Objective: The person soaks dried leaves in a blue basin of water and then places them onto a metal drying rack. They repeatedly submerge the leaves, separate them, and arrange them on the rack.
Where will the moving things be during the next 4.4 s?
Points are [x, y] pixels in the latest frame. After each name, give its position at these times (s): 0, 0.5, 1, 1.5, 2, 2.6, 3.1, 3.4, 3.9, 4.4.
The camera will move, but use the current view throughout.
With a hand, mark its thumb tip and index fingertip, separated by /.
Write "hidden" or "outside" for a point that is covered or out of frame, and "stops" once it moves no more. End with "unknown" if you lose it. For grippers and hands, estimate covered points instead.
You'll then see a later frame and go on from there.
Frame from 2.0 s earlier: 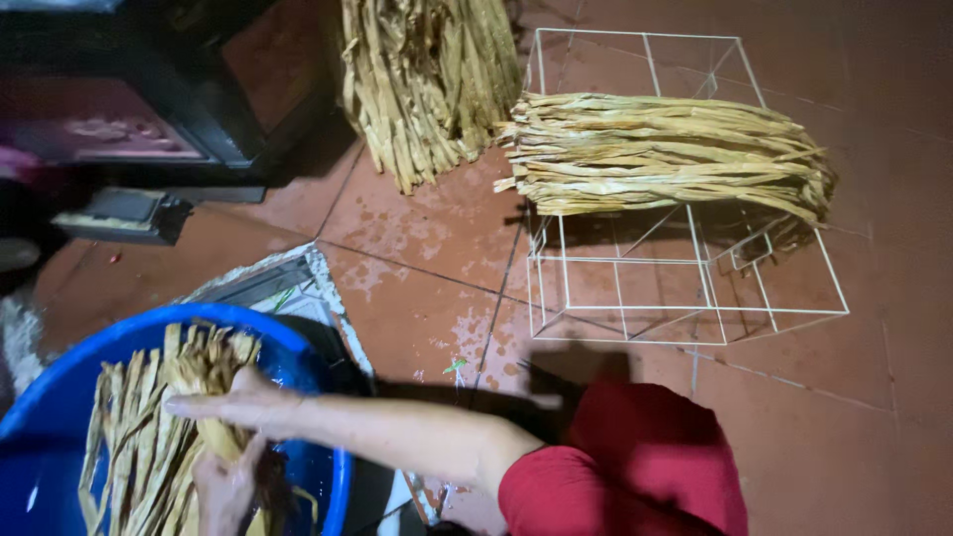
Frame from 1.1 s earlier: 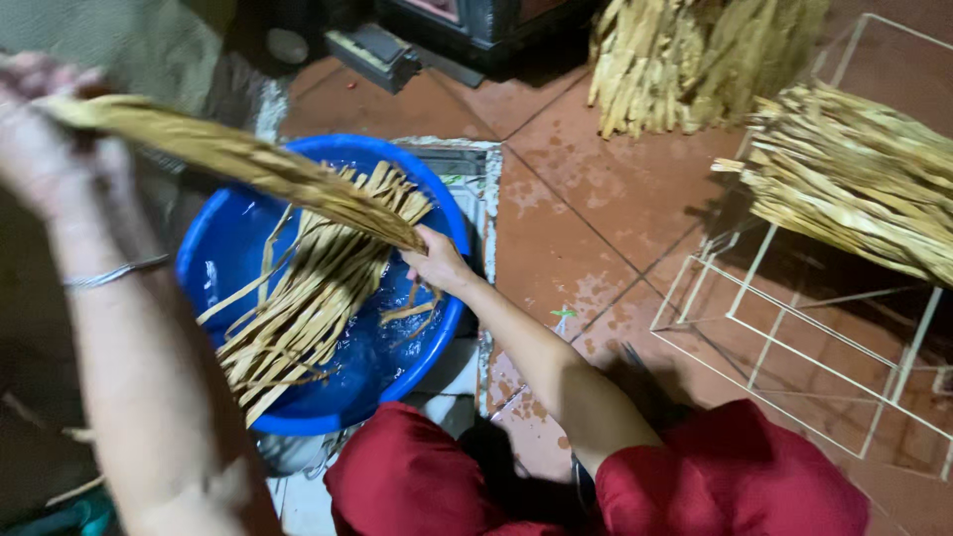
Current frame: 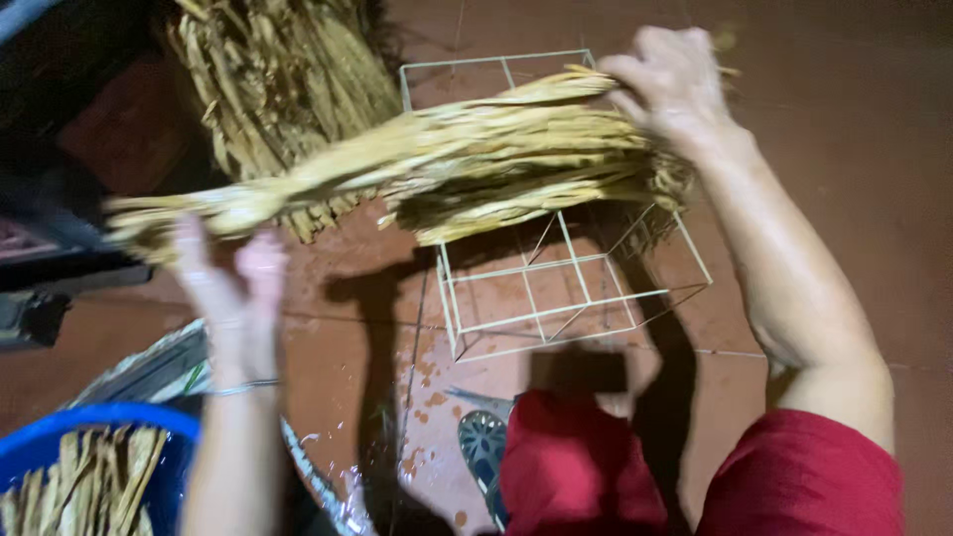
bundle of wet leaves: [402, 149] [528, 177] [523, 191] [537, 190] hidden hidden hidden hidden hidden hidden
loose pile of long dried leaves: [89, 488] [89, 488] [89, 488] [89, 488] [89, 488] outside outside outside outside outside
left hand: [188, 223]/[217, 214] [388, 218]/[397, 219] [350, 212]/[338, 206] [399, 214]/[377, 202] [203, 449]/[191, 439] outside outside outside outside [159, 532]/[150, 525]
right hand: [606, 98]/[605, 85] [675, 171]/[676, 138] [521, 233]/[489, 163] [526, 239]/[510, 167] [454, 259]/[423, 220] [263, 535]/[227, 531] outside [219, 530]/[192, 514] [199, 528]/[178, 508] [163, 476]/[154, 485]

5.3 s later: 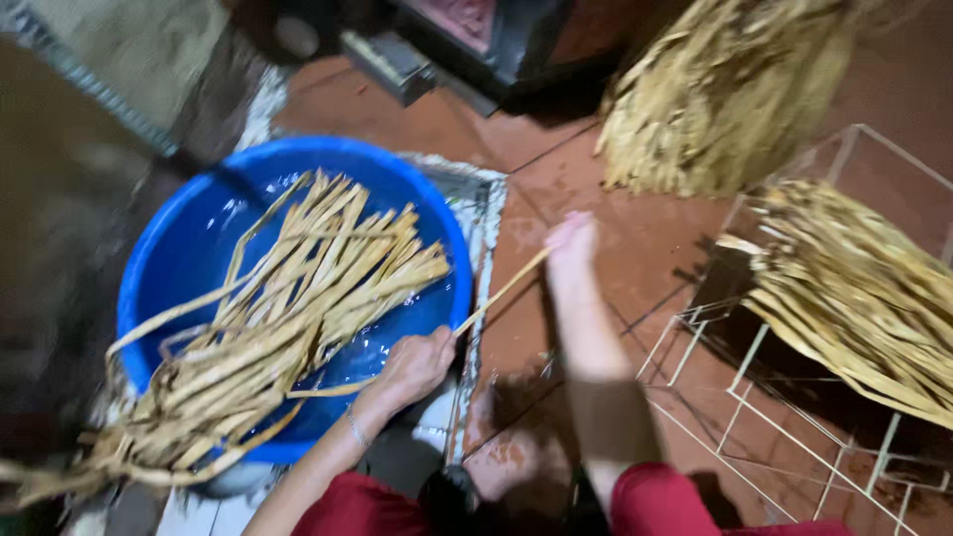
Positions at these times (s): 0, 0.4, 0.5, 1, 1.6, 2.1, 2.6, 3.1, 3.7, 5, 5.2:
small bunch of leaf strips: [491, 301] [436, 322] [421, 333] [416, 347] [439, 302] [438, 307] [439, 326] [456, 316] [461, 319] [422, 340] [429, 338]
left hand: [453, 340]/[444, 341] [385, 361]/[381, 360] [372, 346]/[367, 344] [373, 295]/[370, 297] [419, 331]/[412, 308] [432, 312]/[436, 310] [442, 297]/[444, 305] [451, 321]/[452, 337] [425, 343]/[425, 354] [388, 324]/[389, 320] [412, 333]/[411, 323]
right hand: [584, 213]/[569, 220] [548, 226]/[529, 233] [486, 249]/[472, 249] [416, 285]/[421, 285] [466, 258]/[460, 248] [453, 278]/[440, 272] [448, 278]/[428, 281] [498, 254]/[495, 261] [583, 216]/[573, 220] [444, 262]/[434, 258] [446, 264]/[443, 263]

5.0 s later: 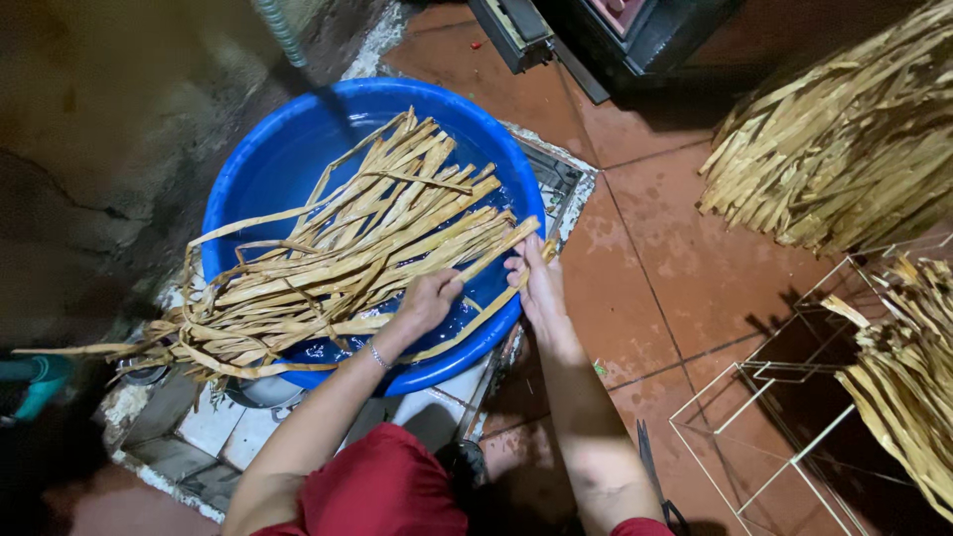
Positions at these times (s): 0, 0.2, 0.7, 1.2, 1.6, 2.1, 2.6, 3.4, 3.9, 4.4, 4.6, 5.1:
small bunch of leaf strips: [488, 310] [496, 310] [507, 304] [533, 292] [492, 304] [485, 332] [487, 321] [525, 301] [512, 319] [480, 338] [479, 333] [493, 322]
left hand: [460, 285]/[460, 281] [483, 300]/[482, 290] [512, 281]/[515, 288] [464, 315]/[457, 315] [420, 339]/[418, 337] [438, 271]/[442, 262] [464, 279]/[462, 279] [491, 314]/[482, 319] [429, 334]/[429, 334] [432, 281]/[428, 277] [445, 274]/[441, 272] [499, 293]/[499, 282]
right hand: [532, 239]/[521, 233] [533, 242]/[530, 240] [533, 252]/[519, 256] [672, 234]/[658, 239] [573, 246]/[558, 250] [514, 271]/[505, 269] [530, 251]/[521, 246] [617, 249]/[603, 251] [600, 233]/[587, 239] [519, 273]/[505, 272] [520, 267]/[508, 264] [527, 264]/[522, 259]

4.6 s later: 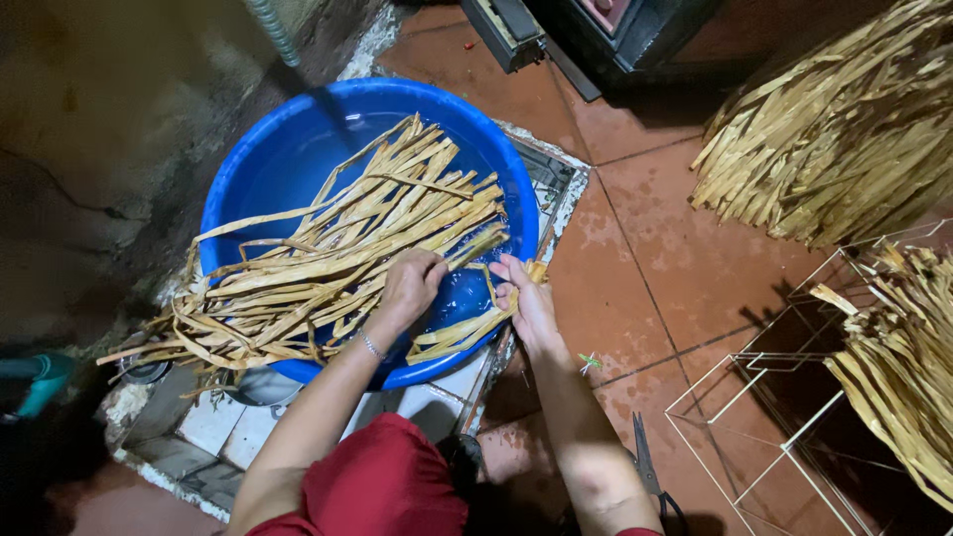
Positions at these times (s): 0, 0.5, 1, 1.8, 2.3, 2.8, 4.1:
small bunch of leaf strips: [476, 325] [490, 312] [525, 290] [467, 312] [470, 325] [484, 311] [472, 323]
left hand: [443, 266]/[439, 264] [496, 283]/[496, 274] [498, 295]/[490, 299] [407, 328]/[418, 320] [454, 263]/[447, 256] [472, 284]/[471, 270] [447, 262]/[443, 264]
right hand: [517, 259]/[505, 256] [524, 256]/[519, 251] [590, 244]/[575, 246] [504, 255]/[496, 255] [505, 266]/[496, 264] [529, 251]/[522, 244] [481, 286]/[476, 271]

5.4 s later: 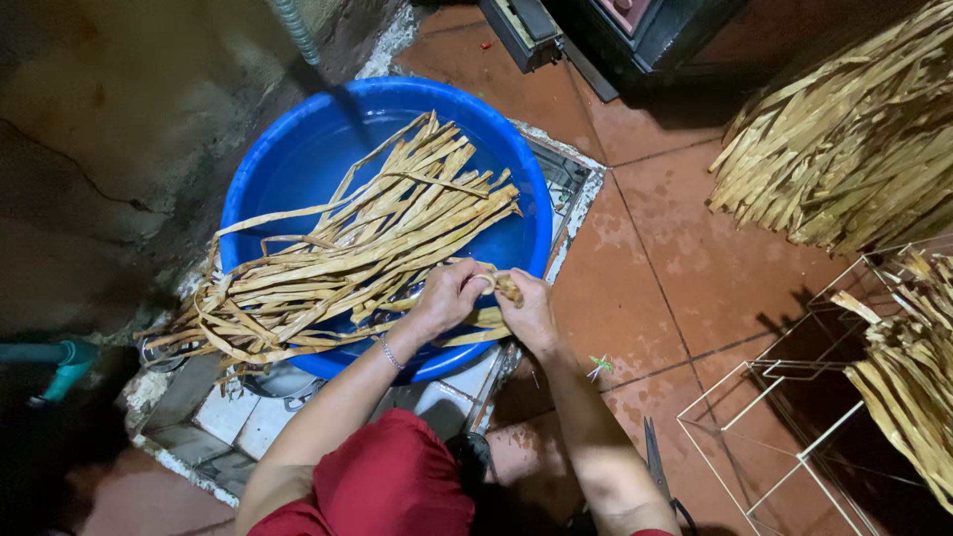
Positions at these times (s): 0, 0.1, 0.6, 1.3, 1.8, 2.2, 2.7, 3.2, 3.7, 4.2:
small bunch of leaf strips: [488, 317] [491, 322] [493, 317] [495, 312] [490, 313] [497, 312] [499, 311] [497, 316] [519, 301] [542, 294]
left hand: [487, 280]/[485, 276] [478, 279]/[473, 264] [468, 273]/[468, 265] [461, 276]/[463, 273] [465, 266]/[463, 260] [486, 293]/[489, 280] [494, 283]/[492, 279] [471, 268]/[475, 257] [473, 291]/[478, 279] [521, 331]/[524, 262]
right hand: [495, 287]/[495, 279] [509, 278]/[507, 273] [511, 278]/[510, 249] [516, 282]/[516, 272] [502, 283]/[504, 276] [506, 284]/[509, 276] [502, 288]/[501, 275] [555, 255]/[538, 247] [580, 248]/[569, 236] [638, 245]/[614, 248]

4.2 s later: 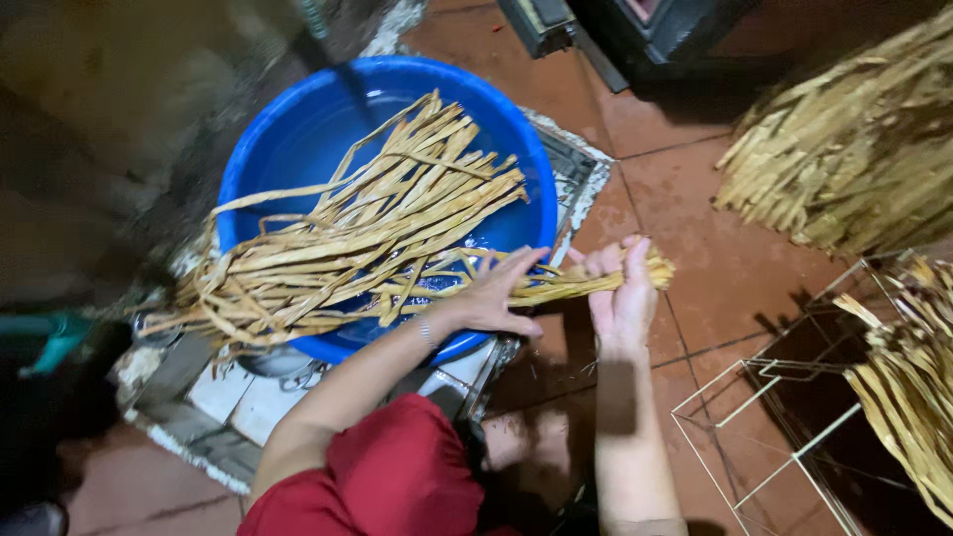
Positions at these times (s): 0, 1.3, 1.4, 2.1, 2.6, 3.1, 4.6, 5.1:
small bunch of leaf strips: [551, 287] [470, 291] [478, 287] [508, 280] [520, 288] stops
left hand: [527, 324]/[534, 255] [428, 255]/[430, 245] [433, 250]/[431, 245] [500, 261]/[502, 250] [517, 278]/[519, 274] [481, 259]/[484, 250] [487, 276]/[486, 270] [506, 291]/[507, 276]
right hand: [652, 243]/[627, 245] [473, 254]/[471, 255] [486, 246]/[486, 247] [518, 245]/[521, 237] [536, 247]/[531, 248] [529, 268]/[530, 228] [523, 279]/[522, 272] [518, 286]/[519, 275]

